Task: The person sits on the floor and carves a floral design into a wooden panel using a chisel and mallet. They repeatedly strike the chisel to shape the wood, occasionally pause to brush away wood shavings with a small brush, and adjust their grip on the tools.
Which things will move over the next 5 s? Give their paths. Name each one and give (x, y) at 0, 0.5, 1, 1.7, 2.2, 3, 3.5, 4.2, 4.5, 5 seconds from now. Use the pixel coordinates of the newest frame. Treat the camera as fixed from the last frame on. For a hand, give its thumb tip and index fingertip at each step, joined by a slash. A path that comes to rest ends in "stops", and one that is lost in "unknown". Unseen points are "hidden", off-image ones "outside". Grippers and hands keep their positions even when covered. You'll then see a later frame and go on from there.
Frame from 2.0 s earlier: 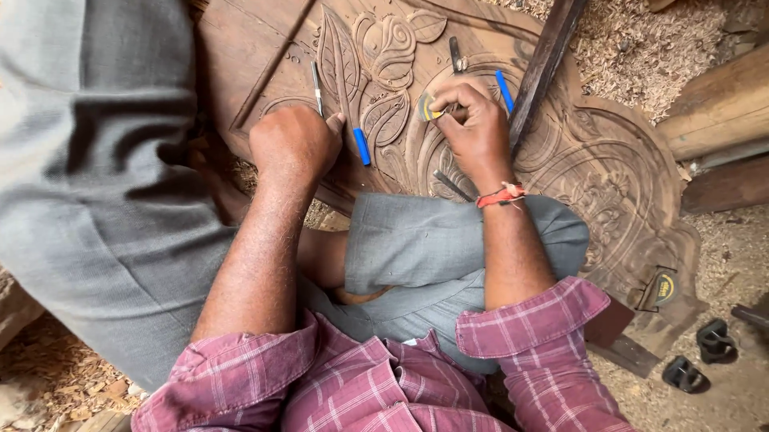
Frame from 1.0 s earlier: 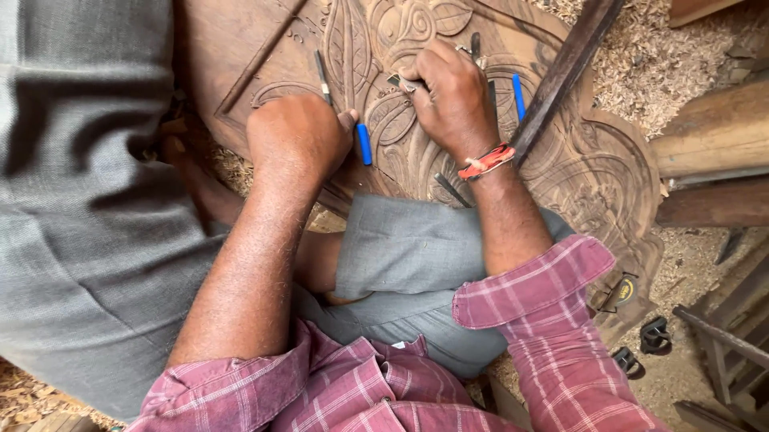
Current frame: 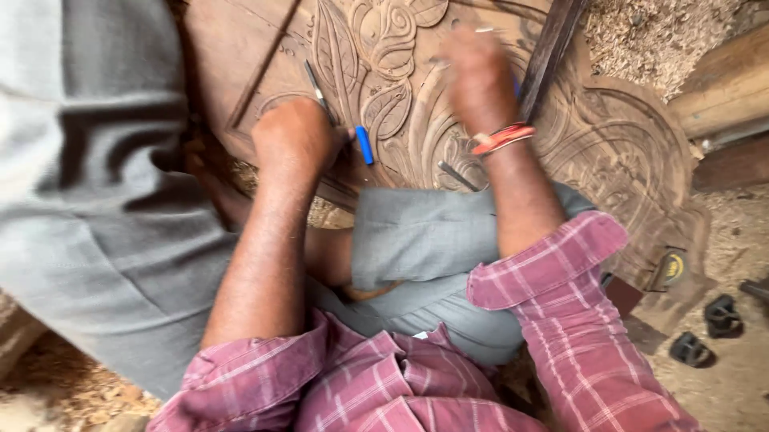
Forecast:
slim silver metal carving tool: (318, 92) (327, 104) (310, 59) (322, 89) (403, 158) (450, 128) (479, 109) (457, 161) (466, 49) (466, 49)
blue pen cap: (364, 145) (364, 145) (364, 145) (364, 145) (364, 137) (363, 123) (372, 148) (398, 156) (412, 143) (417, 131)
left hand: (355, 134)/(308, 130) (351, 127)/(330, 132) (342, 81)/(327, 85) (345, 135)/(319, 130) (397, 168)/(388, 158) (424, 162)/(417, 151) (404, 171)/(368, 171) (411, 181)/(386, 173) (421, 158)/(395, 149) (417, 144)/(395, 142)
right hand: (451, 60)/(442, 53) (437, 125)/(431, 97) (456, 115)/(432, 91) (487, 139)/(500, 135) (573, 111)/(579, 101) (441, 133)/(446, 143) (475, 132)/(477, 142) (485, 100)/(482, 86) outside outside

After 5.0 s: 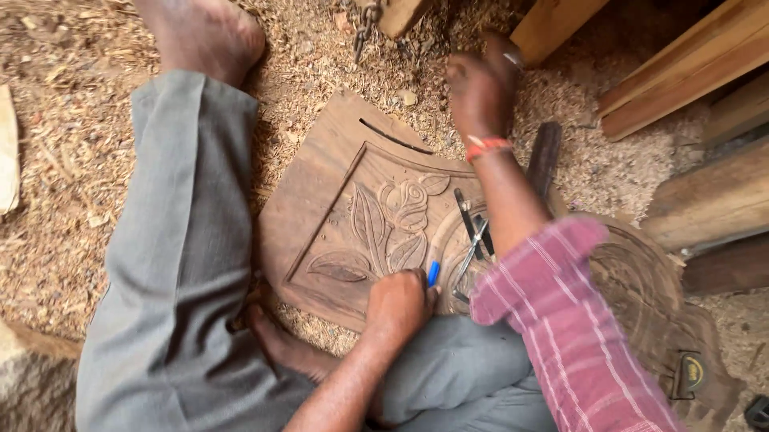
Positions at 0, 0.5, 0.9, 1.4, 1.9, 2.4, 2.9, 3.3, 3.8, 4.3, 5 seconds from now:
small pale wooden brush: hidden (461, 247) (430, 244) (379, 253) (383, 248) (384, 226) (382, 230) (383, 249) (436, 206) (428, 218) (411, 170)
left hand: (438, 290)/(419, 288) (441, 336)/(424, 324) (407, 321)/(386, 314) (341, 249)/(329, 250) (346, 253)/(332, 253) (355, 265)/(341, 264) (367, 265)/(352, 270) (365, 277)/(353, 285) (366, 284)/(355, 291) (368, 282)/(356, 287) (417, 315)/(420, 274)
right hand: (456, 75)/(455, 71) (462, 246)/(465, 246) (426, 248)/(424, 238) (384, 248)/(380, 242) (393, 259)/(383, 248) (398, 233)/(391, 234) (387, 217)/(382, 212) (385, 235)/(385, 236) (438, 213)/(439, 213) (436, 208)/(427, 208) (413, 183)/(415, 171)

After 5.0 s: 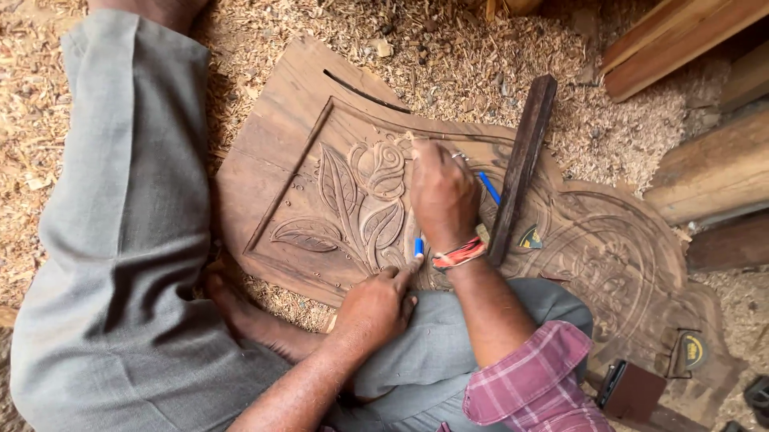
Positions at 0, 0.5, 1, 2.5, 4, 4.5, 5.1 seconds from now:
small pale wooden brush: (412, 144) (379, 142) (352, 157) (365, 176) (374, 241) (381, 200) (429, 162)
left hand: (411, 297)/(415, 255) (413, 291)/(413, 281) (413, 293)/(414, 283) (398, 296)/(397, 295) (396, 298)/(388, 298) (399, 308)/(385, 302) (397, 313)/(385, 301)
right hand: (414, 160)/(417, 146) (388, 153)/(382, 141) (368, 169)/(362, 155) (362, 176)/(355, 167) (383, 233)/(372, 226) (400, 201)/(392, 192) (444, 171)/(437, 161)

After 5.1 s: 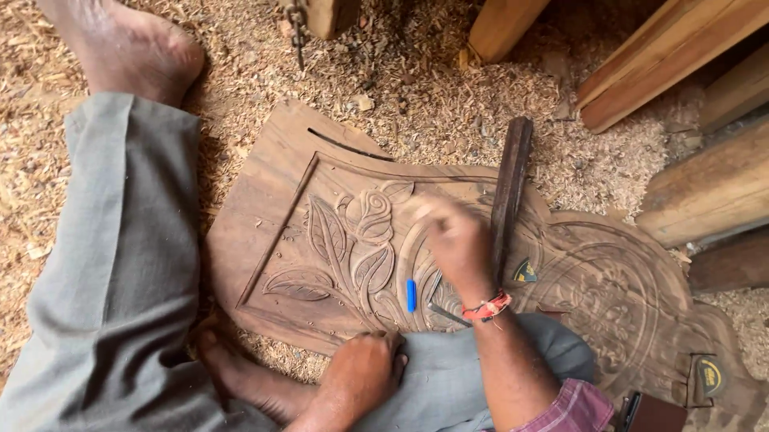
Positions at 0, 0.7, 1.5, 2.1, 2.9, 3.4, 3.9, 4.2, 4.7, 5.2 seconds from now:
small pale wooden brush: (415, 208) (425, 198) (357, 238) (374, 317) (485, 250) (556, 207) (546, 191) (457, 256) (430, 300) (419, 310)
left hand: (403, 359)/(391, 347) (403, 360)/(392, 348) (403, 359)/(389, 347) (404, 360)/(389, 346) (392, 373)/(381, 359) (268, 253)/(254, 210) (280, 241)/(266, 204) (270, 258)/(246, 235) (326, 385)/(320, 345) (303, 329)/(307, 306)
right hand: (430, 215)/(423, 205) (427, 212)/(422, 199) (362, 260)/(351, 246) (380, 311)/(372, 305) (419, 301)/(417, 299) (561, 206)/(550, 198) (546, 196)/(533, 190) (458, 254)/(457, 234) (438, 283)/(439, 256) (512, 280)/(514, 273)

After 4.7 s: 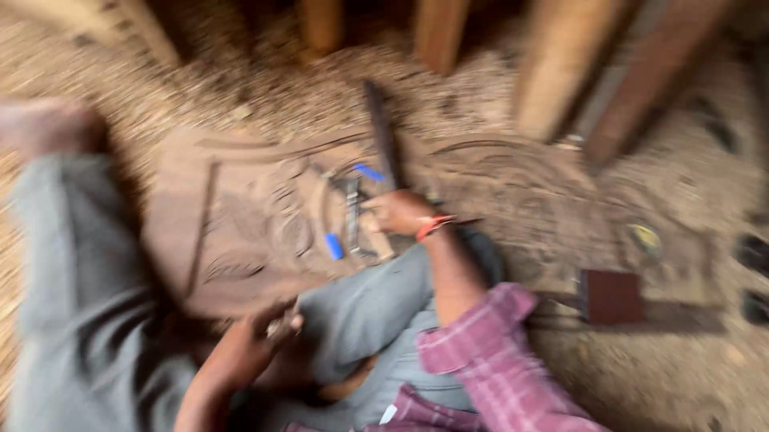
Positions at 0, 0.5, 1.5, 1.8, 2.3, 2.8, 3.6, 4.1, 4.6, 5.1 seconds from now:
small folded sandpaper piece with yellow print: (443, 184) (443, 184) (284, 215) (279, 212) (280, 211) (284, 209) (284, 218) (280, 217) (285, 217) (277, 201)
small pale wooden brush: (376, 238) (369, 256) stops
left hand: (295, 322)/(289, 299) (270, 291)/(275, 278) (287, 288)/(231, 258) (286, 279)/(233, 250) stops
right hand: (378, 222)/(372, 201) (447, 200)/(449, 195) (285, 221)/(282, 210) (281, 211)/(274, 208) (285, 207)/(284, 202) (288, 210)/(283, 206) (287, 215)/(287, 211) (290, 212)/(281, 212) (296, 199)/(291, 209) (289, 194)/(283, 193)

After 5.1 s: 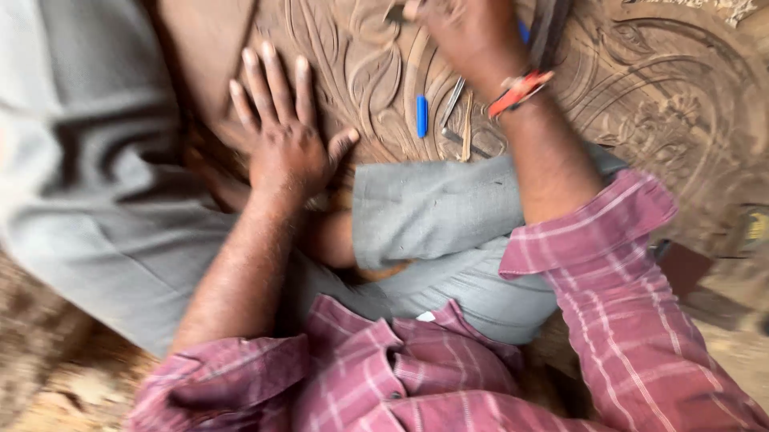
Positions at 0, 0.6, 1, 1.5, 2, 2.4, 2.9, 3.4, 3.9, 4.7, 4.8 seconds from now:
small folded sandpaper piece with yellow print: (398, 13) (398, 89) (373, 62) (380, 56) (350, 0) outside (344, 30) (400, 51) hidden hidden hidden
left hand: (360, 133)/(298, 62) (382, 102)/(388, 91) (373, 62)/(358, 66) (374, 77)/(363, 46) (353, 4)/(331, 7) outside (352, 32)/(330, 37) (402, 50)/(384, 48) (387, 44)/(382, 40) (362, 41)/(364, 26) (401, 32)/(389, 22)
right hand: (419, 9)/(410, 3) (408, 109)/(413, 85) (497, 18)/(503, 11) (481, 27)/(485, 20) (474, 26)/(481, 20) (482, 25)/(488, 18) (477, 24)/(482, 20) (483, 22)/(488, 17) (490, 20)/(496, 13) (497, 27)/(501, 20) (498, 25)/(504, 18)

